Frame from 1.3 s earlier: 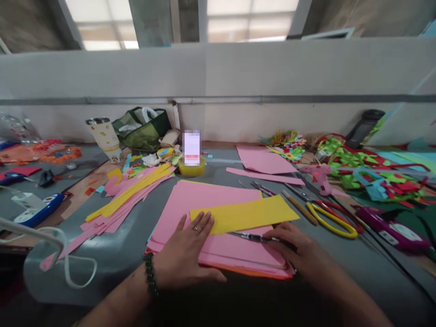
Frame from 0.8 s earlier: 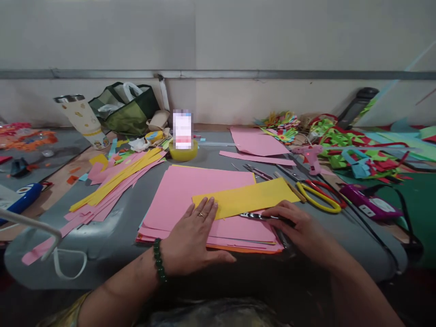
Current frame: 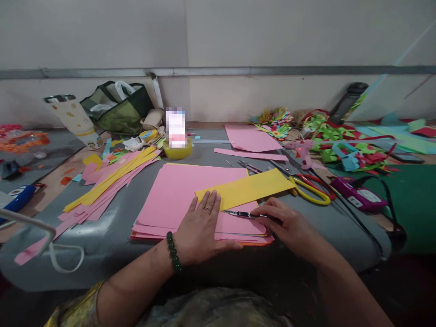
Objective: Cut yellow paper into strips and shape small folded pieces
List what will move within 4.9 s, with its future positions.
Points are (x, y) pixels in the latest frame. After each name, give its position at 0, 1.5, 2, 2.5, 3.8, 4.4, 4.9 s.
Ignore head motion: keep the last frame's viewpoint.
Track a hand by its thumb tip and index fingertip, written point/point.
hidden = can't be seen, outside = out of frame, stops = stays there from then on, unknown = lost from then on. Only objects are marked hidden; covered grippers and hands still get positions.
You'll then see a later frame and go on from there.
slim metal knife: (249, 215) (241, 219) (229, 218) (323, 206) (292, 193) (309, 203) (309, 203)
wide yellow paper sheet: (244, 190) hidden (246, 196) (245, 198) (242, 196) (211, 199) (210, 202)
narrow yellow paper strip: hidden hidden hidden hidden (221, 183) (196, 173) (196, 173)
right hand: (257, 216)/(250, 216) (252, 219)/(244, 221) (242, 221)/(233, 221) (332, 212)/(325, 209) (301, 200)/(303, 194) (255, 195)/(248, 196) (236, 209)/(225, 210)

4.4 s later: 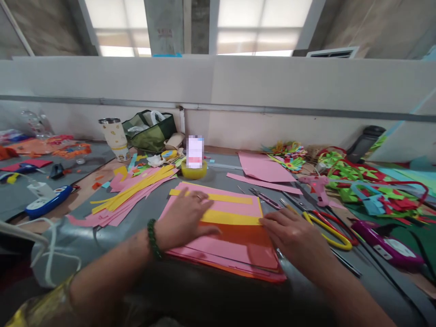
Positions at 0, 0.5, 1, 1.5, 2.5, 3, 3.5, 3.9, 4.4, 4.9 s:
wide yellow paper sheet: (221, 223) (220, 226) (212, 223) (209, 222) (208, 225) (204, 222) (209, 220) (213, 221) (208, 220) (209, 221)
left hand: (211, 224)/(211, 204) (192, 231)/(195, 234) (180, 222)/(174, 230) (179, 220)/(171, 229) (171, 223)/(165, 220) (165, 218)/(161, 210) (166, 217)/(166, 204) (165, 222)/(185, 219) (192, 262)/(198, 226) (193, 278)/(202, 228)
right hand: (265, 226)/(257, 225) (245, 237)/(234, 237) (245, 226)/(251, 237) (245, 222)/(256, 232) (254, 226)/(260, 231) (249, 224)/(254, 230) (249, 222)/(255, 230) (251, 224)/(243, 211) (253, 235)/(237, 234) (257, 244)/(240, 240)

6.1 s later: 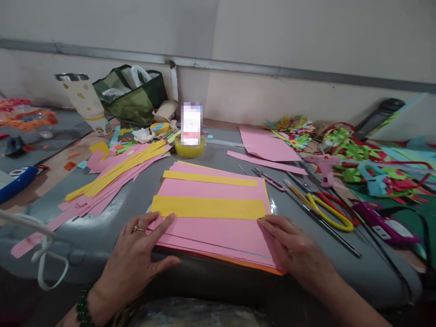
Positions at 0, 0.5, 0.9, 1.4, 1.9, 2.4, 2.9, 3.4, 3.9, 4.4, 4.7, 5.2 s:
slim metal knife: (326, 225) (316, 216) (324, 221) (293, 226) (294, 232) (298, 237) (305, 242) (292, 233) (287, 232) (286, 232) (285, 226) (281, 232)
wide yellow paper sheet: (208, 208) (217, 209) (211, 210) (209, 212) (211, 210) (211, 210) (221, 212) (223, 210) (224, 212) (223, 212) (227, 210) (226, 209)
left hand: (176, 253)/(173, 217) (194, 255)/(186, 207) (265, 257)/(251, 215) (256, 265)/(252, 222) (275, 280)/(257, 221) (275, 278)/(257, 220) (293, 276)/(265, 220) (300, 269)/(267, 213) (260, 266)/(245, 214) (266, 266)/(246, 212) (279, 250)/(252, 204) unknown
right hand: (272, 232)/(256, 223) (313, 226)/(314, 216) (333, 234)/(326, 229) (308, 233)/(296, 226) (306, 237)/(294, 231) (311, 242)/(299, 236) (312, 244)/(307, 244) (304, 238)/(299, 238) (294, 235)/(291, 236) (293, 235)/(289, 235) (292, 231)/(288, 229) (287, 233)/(282, 232)

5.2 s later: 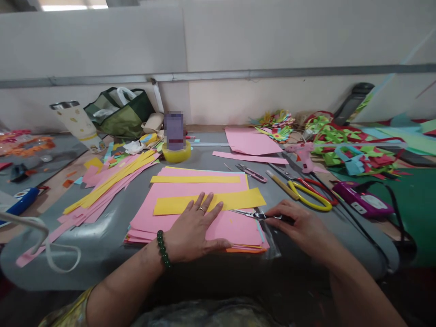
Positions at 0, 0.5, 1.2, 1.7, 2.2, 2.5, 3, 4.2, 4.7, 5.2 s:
slim metal knife: (259, 216) (257, 210) (257, 207) (246, 214) (244, 215) (252, 210) (245, 214) (223, 220) (210, 229) (303, 197)
wide yellow paper sheet: (209, 202) (209, 202) (220, 200) (220, 200) (220, 203) (228, 199) (232, 198) (228, 197) (228, 198) (234, 198)
right hand: (265, 217)/(262, 217) (262, 213)/(261, 213) (264, 211)/(262, 211) (251, 216)/(248, 217) (250, 215)/(247, 216) (255, 212)/(253, 212) (252, 216)/(251, 216) (233, 221)/(233, 226) (223, 229)/(223, 232) (320, 211)/(316, 207)

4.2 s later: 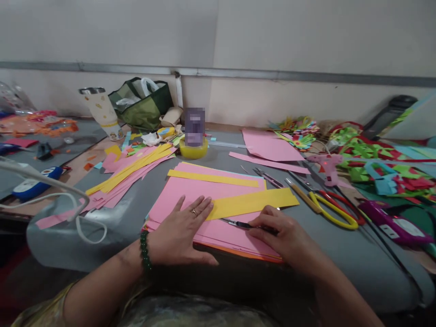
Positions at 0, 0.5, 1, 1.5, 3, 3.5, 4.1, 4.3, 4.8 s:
slim metal knife: (241, 225) (228, 233) (334, 214) (356, 253) (341, 241) stops
wide yellow paper sheet: (249, 203) (250, 204) (259, 206) (266, 206) (267, 207) (234, 206) (226, 209) (225, 210) (211, 210)
left hand: (216, 267)/(216, 205) (216, 267)/(215, 205) (227, 226)/(219, 211) (222, 217)/(224, 204) (212, 203)/(213, 207) (203, 205)/(197, 190) (204, 204)/(195, 177) (203, 199)/(196, 181) (201, 182)/(201, 176)
right hand: (252, 229)/(251, 233) (242, 235)/(240, 238) (351, 232)/(345, 227) (363, 267)/(352, 254) (237, 207)/(227, 200) (247, 213)/(234, 204) (242, 218)/(247, 196) (240, 216)/(243, 206) (226, 189)/(222, 179)

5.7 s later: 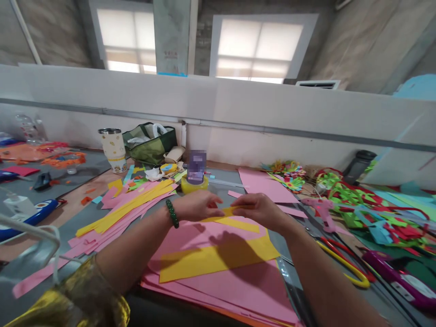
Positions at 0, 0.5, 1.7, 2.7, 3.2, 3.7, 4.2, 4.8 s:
narrow yellow paper strip: (226, 211) (215, 203) (209, 201) (218, 204) (216, 203) (214, 205) (218, 203) (216, 200)
left hand: (223, 214)/(220, 210) (220, 194)/(224, 191) (213, 189)/(213, 189) (223, 197)/(220, 202) (222, 197)/(220, 202) (220, 197)/(215, 197) (224, 199)/(219, 203) (221, 199)/(217, 201)
right hand: (234, 210)/(232, 207) (227, 212)/(213, 210) (212, 218)/(217, 224) (218, 215)/(220, 212) (216, 218)/(219, 215) (215, 223)/(218, 217) (217, 223)/(220, 217) (215, 227)/(219, 221)

